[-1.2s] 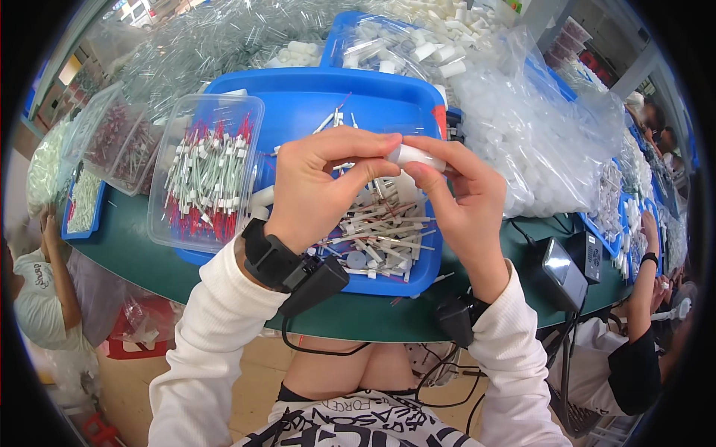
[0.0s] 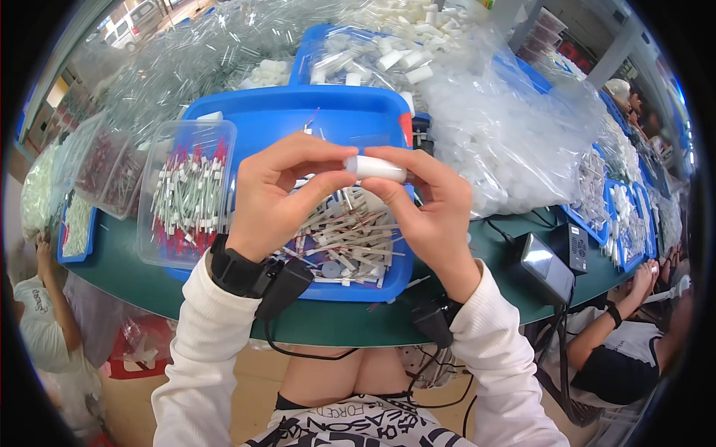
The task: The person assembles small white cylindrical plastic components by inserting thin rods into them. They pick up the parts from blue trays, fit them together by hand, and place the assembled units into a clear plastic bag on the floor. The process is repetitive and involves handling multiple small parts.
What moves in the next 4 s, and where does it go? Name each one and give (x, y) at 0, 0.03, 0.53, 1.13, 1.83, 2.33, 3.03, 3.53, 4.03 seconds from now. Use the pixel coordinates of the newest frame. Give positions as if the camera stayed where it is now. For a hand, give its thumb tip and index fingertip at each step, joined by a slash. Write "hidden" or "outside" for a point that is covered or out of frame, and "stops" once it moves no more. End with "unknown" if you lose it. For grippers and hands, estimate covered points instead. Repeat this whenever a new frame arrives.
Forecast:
white plastic cylinder with gray cap and rod: (376, 169) (374, 168) (377, 165) (379, 166) (376, 174) (429, 165) (397, 177) (398, 184) (374, 168)
left hand: (344, 180)/(349, 153) (344, 180)/(349, 155) (350, 181)/(352, 152) (341, 173)/(343, 139) (344, 178)/(351, 155) (339, 159)/(349, 133) (364, 183)/(370, 162) (344, 161)/(369, 155) (368, 190)/(372, 146)
right hand: (370, 184)/(378, 155) (369, 184)/(377, 156) (376, 178)/(377, 149) (376, 182)/(380, 153) (374, 181)/(378, 161) (451, 138)/(423, 165) (419, 143)/(383, 158) (421, 149)/(388, 197) (384, 172)/(372, 158)

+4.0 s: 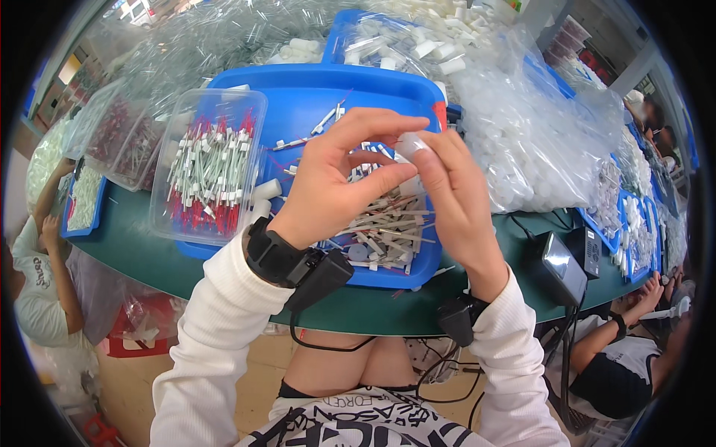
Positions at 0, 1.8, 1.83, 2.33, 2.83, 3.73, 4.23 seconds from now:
white plastic cylinder with gray cap and rod: (414, 150) (434, 179) (431, 176) (441, 181) (449, 185) (405, 239) (309, 399)
left hand: (408, 171)/(414, 127) (401, 167)/(405, 125) (402, 167)/(405, 126) (397, 169)/(407, 122) (401, 170)/(409, 121) (346, 266)/(346, 212) (297, 407)/(281, 392)
right hand: (426, 154)/(411, 140) (457, 146)/(424, 180) (456, 143)/(420, 175) (465, 136)/(439, 181) (467, 146)/(448, 192) (468, 262)/(469, 215) (340, 403)/(339, 397)

